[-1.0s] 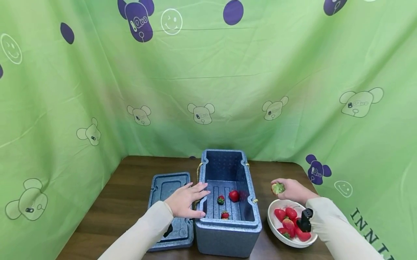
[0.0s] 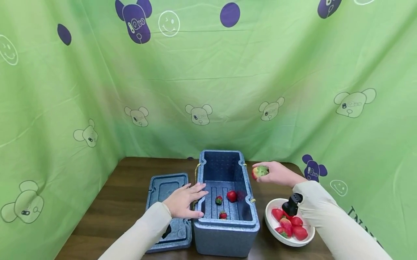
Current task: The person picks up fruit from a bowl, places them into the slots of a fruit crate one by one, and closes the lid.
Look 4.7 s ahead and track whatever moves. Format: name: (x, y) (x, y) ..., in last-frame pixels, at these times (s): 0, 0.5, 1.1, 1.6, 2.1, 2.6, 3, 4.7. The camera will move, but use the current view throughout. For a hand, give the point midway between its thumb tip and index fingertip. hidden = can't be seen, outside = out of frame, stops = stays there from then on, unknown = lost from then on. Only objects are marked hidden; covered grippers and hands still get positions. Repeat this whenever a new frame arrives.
large strawberry with broad leafy top: (260, 173) (242, 171) (223, 169) (219, 177) (218, 186) (217, 189) (211, 204) (211, 204)
right hand: (266, 174) (249, 173) (230, 171) (226, 180) (226, 189) (227, 193) (227, 195) (266, 190)

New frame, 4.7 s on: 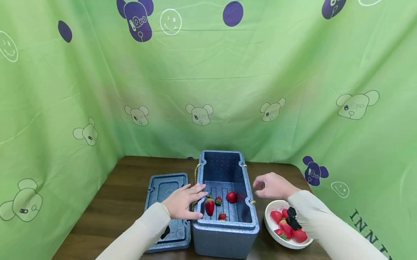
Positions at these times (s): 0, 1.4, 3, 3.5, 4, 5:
large strawberry with pale shoulder: (285, 227) (285, 227) hidden hidden (286, 205) (289, 183)
right hand: (266, 192) (297, 223) unknown

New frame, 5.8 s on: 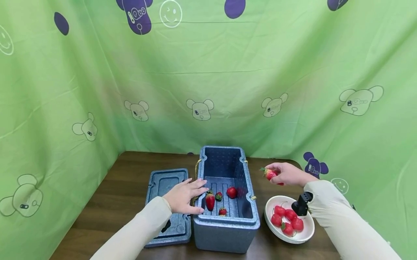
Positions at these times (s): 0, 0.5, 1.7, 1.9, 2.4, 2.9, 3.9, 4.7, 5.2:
large strawberry with pale shoulder: (272, 176) (260, 173) (228, 169) (225, 167) (221, 172) (218, 181) (216, 188) (211, 211) (211, 211)
right hand: (279, 177) (266, 174) (236, 170) (233, 168) (229, 173) (226, 182) (225, 189) (233, 179) (245, 178)

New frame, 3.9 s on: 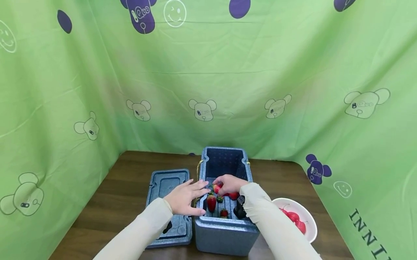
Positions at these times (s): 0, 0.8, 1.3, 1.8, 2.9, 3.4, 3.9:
large strawberry with pale shoulder: (218, 189) (213, 213) stops
right hand: (227, 191) (235, 181) (248, 180) (271, 181) (300, 201) (297, 213) (298, 222)

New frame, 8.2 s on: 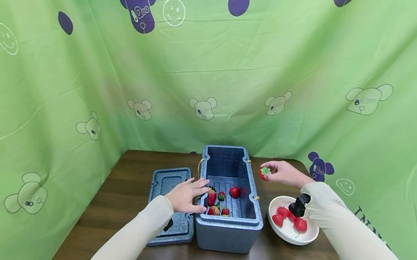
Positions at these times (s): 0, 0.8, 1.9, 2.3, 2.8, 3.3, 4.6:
medium strawberry with green leaves: (265, 173) (234, 167) (215, 177) (218, 186) (221, 199) stops
right hand: (274, 173) (243, 165) (224, 177) (227, 185) (224, 178) (247, 166) unknown

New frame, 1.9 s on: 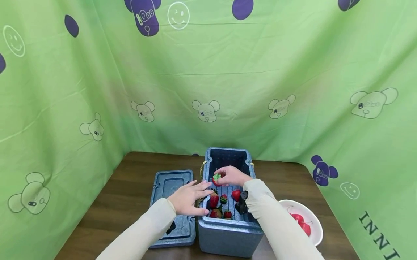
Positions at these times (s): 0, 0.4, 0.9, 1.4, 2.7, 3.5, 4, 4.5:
medium strawberry with green leaves: (218, 179) (220, 188) (223, 202) stops
right hand: (227, 180) (230, 188) (227, 181) (249, 169) unknown

